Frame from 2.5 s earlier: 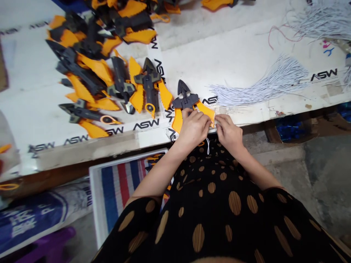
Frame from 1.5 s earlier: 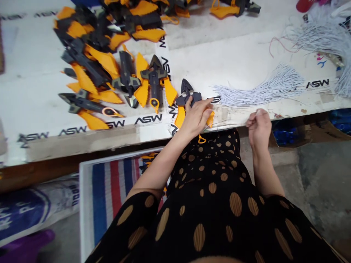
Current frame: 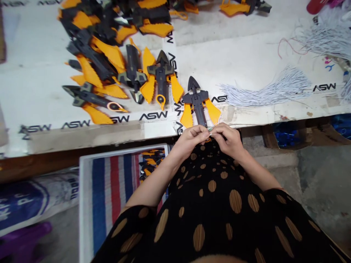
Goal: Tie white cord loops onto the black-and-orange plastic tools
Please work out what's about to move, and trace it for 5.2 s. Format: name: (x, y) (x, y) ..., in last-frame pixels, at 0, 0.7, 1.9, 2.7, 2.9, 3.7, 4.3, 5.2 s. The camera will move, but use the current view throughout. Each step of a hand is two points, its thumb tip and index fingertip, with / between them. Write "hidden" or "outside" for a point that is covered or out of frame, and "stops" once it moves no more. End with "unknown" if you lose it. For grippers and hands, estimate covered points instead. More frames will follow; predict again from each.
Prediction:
black-and-orange plastic crossbow tool: (196, 101) (196, 101) (196, 101) (195, 111) (155, 134) hidden hidden hidden
black-and-orange plastic crossbow tool: (161, 74) (161, 74) (161, 74) (161, 74) (161, 74) (161, 73) (192, 89) (200, 100)
white cord: (211, 134) (209, 133) (207, 133) (209, 134) (174, 161) hidden hidden hidden
white cord: hidden hidden hidden hidden hidden (237, 110) (222, 123) (206, 132)
left hand: (210, 132)/(207, 138) (207, 134)/(207, 137) (204, 137)/(204, 140) (198, 123)/(191, 107) (163, 152)/(146, 142) (176, 98)/(167, 86) (189, 115)/(192, 109) (204, 136)/(204, 133)
right hand: (211, 133)/(210, 137) (211, 136)/(212, 138) (206, 136)/(210, 139) (233, 106)/(233, 108) (239, 105)/(238, 103) (235, 110)/(234, 112) (218, 122)/(220, 121) (208, 133)/(207, 133)

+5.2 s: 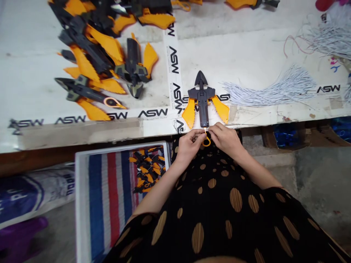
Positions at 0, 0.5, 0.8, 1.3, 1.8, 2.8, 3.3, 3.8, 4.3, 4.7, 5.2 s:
white cord: (208, 131) (207, 132) (208, 131) (237, 131) (237, 138) (196, 133) (189, 135) (193, 130) (187, 132) (173, 140) (187, 136)
left hand: (206, 135)/(205, 132) (206, 135)/(205, 132) (206, 135)/(205, 134) (206, 135)/(205, 130) (206, 135)/(205, 131) (184, 133)/(186, 136) (184, 136)/(185, 139) (193, 130)/(192, 126) (177, 133)/(176, 134) (168, 150)/(170, 149) (186, 138)/(188, 137)
right hand: (210, 132)/(208, 132) (210, 132)/(209, 132) (209, 130)/(208, 132) (209, 131)/(206, 132) (208, 132)/(206, 132) (208, 132)/(204, 123) (193, 135)/(191, 135) (195, 126)/(196, 126) (195, 129)/(194, 125) (181, 142)/(176, 137) (185, 135)/(188, 136)

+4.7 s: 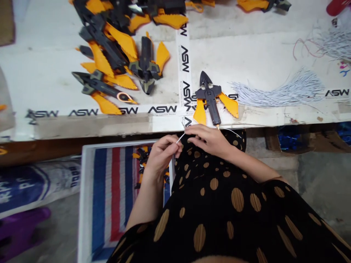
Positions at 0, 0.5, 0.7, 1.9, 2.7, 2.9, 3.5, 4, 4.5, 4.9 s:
white cord: (183, 136) (196, 133) (196, 133) (199, 135) (196, 135) (196, 136) (199, 134) (200, 135) (228, 126) (222, 117)
left hand: (178, 145)/(179, 145) (195, 135)/(197, 134) (193, 138)/(196, 137) (199, 135)/(197, 138) (193, 137)/(195, 138) (192, 136)/(193, 138) (197, 137)/(198, 138) (192, 135)/(189, 135) (221, 132)/(220, 123) (226, 124)/(227, 115)
right hand: (190, 138)/(185, 134) (195, 132)/(197, 134) (193, 136)/(197, 135) (198, 138)/(200, 139) (197, 137)/(197, 138) (197, 138)/(197, 138) (199, 135)/(201, 138) (222, 129)/(216, 126) (239, 125)/(234, 125) (210, 146)/(205, 146)

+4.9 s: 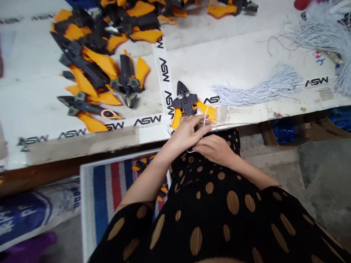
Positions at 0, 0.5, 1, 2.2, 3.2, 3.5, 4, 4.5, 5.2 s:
white cord: (205, 121) (195, 146) (201, 147) (209, 146) (228, 124) (214, 127) (210, 129) (212, 132) (210, 133)
left hand: (209, 126)/(210, 117) (210, 120)/(208, 122) (214, 119)/(212, 122) (210, 119)/(211, 120) (211, 114)/(215, 106) (212, 126)/(210, 128) (209, 130)/(210, 130) (210, 131)/(207, 134) (207, 133)/(208, 135)
right hand: (196, 150)/(192, 151) (217, 137)/(206, 131) (219, 123)/(214, 118) (219, 123)/(215, 118) (251, 107)/(250, 109) (216, 126)/(215, 126) (211, 130)/(210, 130) (212, 130)/(211, 133) (209, 134)/(211, 136)

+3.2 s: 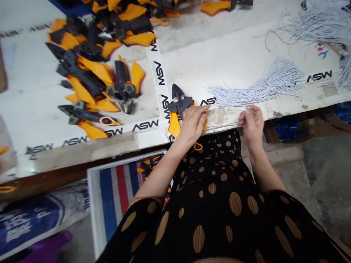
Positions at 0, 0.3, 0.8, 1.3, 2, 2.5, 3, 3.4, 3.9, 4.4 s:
black-and-orange plastic crossbow tool: (183, 109) (182, 109) (181, 108) (181, 108) (181, 108) (181, 108) (181, 108) (181, 108) (182, 110) (143, 152)
white cord: (225, 126) (211, 129) (206, 132) (208, 135) (206, 136) (201, 140) (199, 141) (203, 136) (204, 143) (181, 167)
left hand: (207, 116)/(211, 107) (209, 128)/(207, 130) (205, 134)/(207, 133) (206, 134)/(204, 137) (203, 137)/(204, 138) (198, 140)/(200, 142) (194, 140)/(196, 142) (199, 140)/(201, 141) (198, 128)/(188, 118) (158, 170)/(144, 162)
right hand: (248, 108)/(248, 109) (212, 128)/(212, 128) (206, 134)/(206, 133) (208, 133)/(208, 136) (205, 137)/(209, 139) (201, 141)/(204, 142) (198, 142)/(203, 144) (202, 139)/(206, 142) (223, 119)/(221, 117) (229, 107)/(228, 109)

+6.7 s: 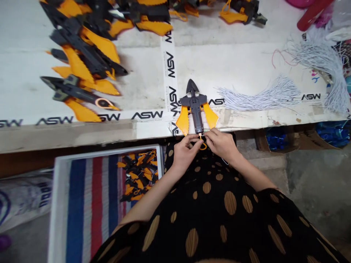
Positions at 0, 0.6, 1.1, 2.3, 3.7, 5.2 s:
white cord: (222, 159) (201, 135) (196, 136) (187, 132) (179, 135) (185, 142)
left hand: (202, 141)/(198, 136) (198, 137)/(199, 138) (191, 137)/(193, 139) (185, 133)/(185, 130) (177, 138)/(180, 137) (185, 141)/(183, 144)
right hand: (207, 137)/(205, 137) (203, 137)/(201, 136) (199, 139)/(197, 133) (190, 130)/(190, 131) (179, 138)/(180, 136) (186, 142)/(187, 144)

